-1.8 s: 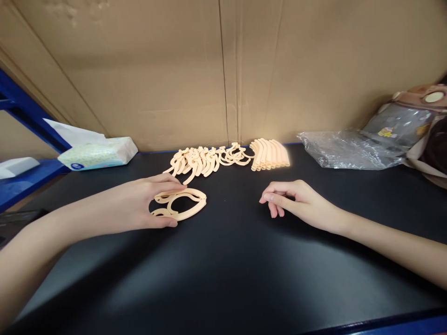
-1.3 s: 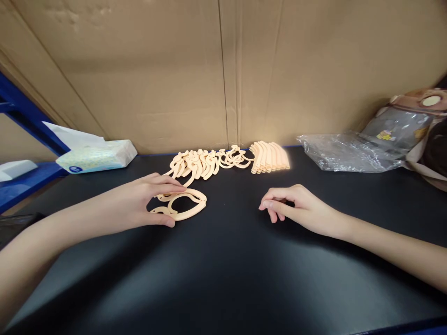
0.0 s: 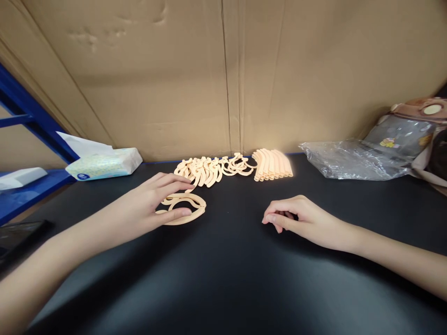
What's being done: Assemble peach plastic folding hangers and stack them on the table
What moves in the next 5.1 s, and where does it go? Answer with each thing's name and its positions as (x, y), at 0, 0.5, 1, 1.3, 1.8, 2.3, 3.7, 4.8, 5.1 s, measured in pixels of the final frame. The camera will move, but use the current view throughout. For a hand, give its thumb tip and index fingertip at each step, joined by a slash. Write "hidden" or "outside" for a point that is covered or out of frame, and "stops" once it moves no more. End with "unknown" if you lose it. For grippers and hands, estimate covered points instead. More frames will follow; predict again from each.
long peach hanger arm: hidden hidden hidden hidden hidden hidden (284, 148) (254, 236) (260, 246)
long peach hanger arm: hidden hidden hidden hidden hidden hidden (286, 146) (248, 228) (255, 237)
left hand: (189, 213)/(196, 189) (227, 260)/(242, 237) (230, 269)/(245, 244) (233, 270)/(246, 244) (228, 266)/(244, 244) (229, 263)/(246, 244) (229, 257)/(246, 244) (235, 235)/(236, 232) (242, 253)/(248, 237)
right hand: (266, 217)/(267, 229) (267, 207)/(261, 211) (281, 160)/(280, 162) (282, 150)/(288, 146) (278, 153)/(285, 151) (279, 155)/(285, 151) (282, 149)/(282, 136) (261, 235)/(240, 224) (258, 217)/(249, 205)

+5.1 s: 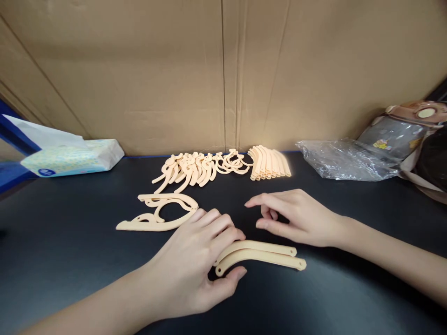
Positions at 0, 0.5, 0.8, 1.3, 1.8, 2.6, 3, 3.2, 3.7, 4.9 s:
peach hanger hook: hidden hidden hidden hidden hidden (232, 208) (235, 216) (235, 218) (234, 225) (230, 224)
left hand: (239, 265)/(246, 246) (241, 266)/(250, 250) (243, 269)/(250, 245) (238, 167)/(236, 165) (237, 164)/(237, 166) (234, 220)/(233, 222) (238, 227)/(236, 228) (238, 229)/(238, 229) (239, 235)/(239, 239) (170, 175)/(163, 175)
right hand: (257, 224)/(247, 209) (256, 208)/(250, 205) (255, 208)/(249, 204) (257, 208)/(249, 203) (258, 207)/(250, 202) (258, 208)/(249, 203) (254, 215)/(248, 213) (251, 223)/(248, 222) (255, 228)/(245, 230) (253, 227)/(249, 230)

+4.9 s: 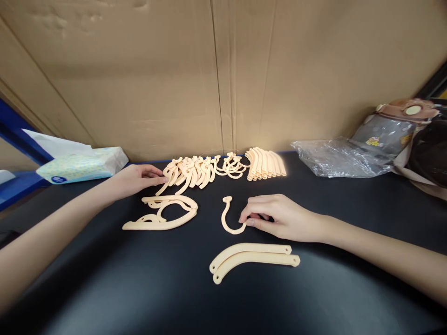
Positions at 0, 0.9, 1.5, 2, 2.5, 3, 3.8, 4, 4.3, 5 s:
pair of small wavy peach hanger clips: (168, 180) (166, 172) (227, 197) (236, 204) (237, 205) (244, 204) (259, 203) stops
left hand: (171, 178)/(165, 179) (170, 179)/(163, 184) (222, 204)/(211, 209) (222, 212)/(225, 209) (225, 212)/(226, 208) (223, 214)/(227, 203) (226, 223)/(232, 221) (226, 221)/(229, 220) (232, 232)/(236, 216) (238, 245)/(243, 215)
right hand: (248, 223)/(244, 226) (246, 230)/(238, 235) (251, 199)/(247, 171) (249, 200)/(244, 202) (249, 201)/(243, 196) (252, 201)/(249, 199) (265, 197)/(262, 196) (265, 197)/(260, 195) (268, 197)/(258, 194) (268, 193)/(260, 191)

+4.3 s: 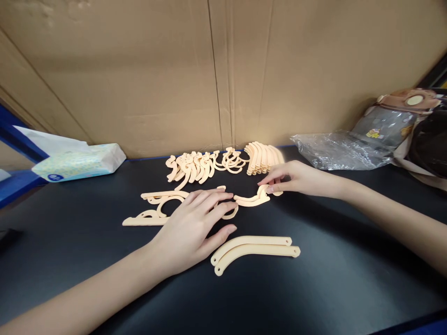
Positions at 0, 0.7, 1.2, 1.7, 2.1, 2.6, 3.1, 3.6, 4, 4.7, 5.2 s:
peach hanger hook: (226, 208) (226, 208) (226, 208) (223, 207) (220, 203) (234, 214) (232, 216) (224, 208) (235, 194) (243, 199) (249, 187)
left hand: (232, 226)/(236, 209) (238, 238)/(243, 209) (229, 222)/(236, 213) (225, 216)/(229, 222) (221, 213)/(225, 220) (233, 229)/(237, 231) (230, 230)/(230, 233) (234, 231)/(220, 227) (228, 216)/(223, 198) (227, 215)/(229, 196) (227, 222)/(228, 203)
right hand: (268, 190)/(258, 188) (268, 187)/(259, 185) (266, 178)/(261, 178) (267, 174)/(265, 179) (265, 178)/(263, 183) (250, 203)/(230, 191) (247, 199)/(244, 198) (246, 206)/(249, 204) (246, 215)/(253, 206) (245, 209)/(250, 212) (246, 196)/(259, 207)

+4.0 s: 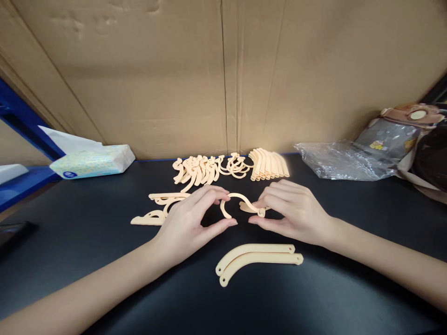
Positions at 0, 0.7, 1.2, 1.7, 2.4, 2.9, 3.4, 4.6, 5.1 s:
long peach hanger arm: (259, 257) (259, 257) (259, 257) (259, 257) (260, 258) (277, 290) (258, 272) (207, 254) (203, 246)
peach hanger hook: (242, 198) (248, 204) (256, 193) (265, 196) (258, 207) stops
left hand: (233, 220)/(230, 202) (233, 218)/(235, 200) (233, 225)/(235, 207) (242, 290)/(221, 287) (237, 277)/(224, 277) (240, 276)/(226, 277) (230, 229)/(223, 234) (230, 254)/(237, 230) (215, 248)/(235, 226)
right hand: (251, 220)/(258, 211) (251, 214)/(255, 216) (252, 201)/(264, 212) (263, 203)/(271, 213) (255, 219)/(264, 225) stops

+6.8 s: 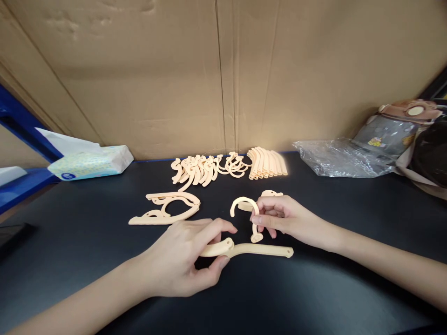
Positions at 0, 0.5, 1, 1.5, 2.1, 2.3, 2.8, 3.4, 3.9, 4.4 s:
long peach hanger arm: (208, 250) (225, 220) (232, 215) (232, 217) (239, 223) (240, 223) stops
peach hanger hook: (254, 208) (261, 198) (264, 199) (270, 196) (265, 190) stops
left hand: (221, 254)/(233, 238) (230, 222)/(225, 231) (238, 216)/(240, 218) (236, 220)/(240, 215) (239, 226)/(243, 223) (242, 225)/(244, 222) stops
right hand: (250, 222)/(259, 228) (253, 204)/(256, 210) (256, 205)/(256, 209) (261, 201)/(257, 202) (262, 195)/(256, 193) (261, 198)/(258, 197) (260, 202)/(258, 198) (259, 202)/(261, 200) (258, 201)/(258, 195) (260, 199)/(252, 190)

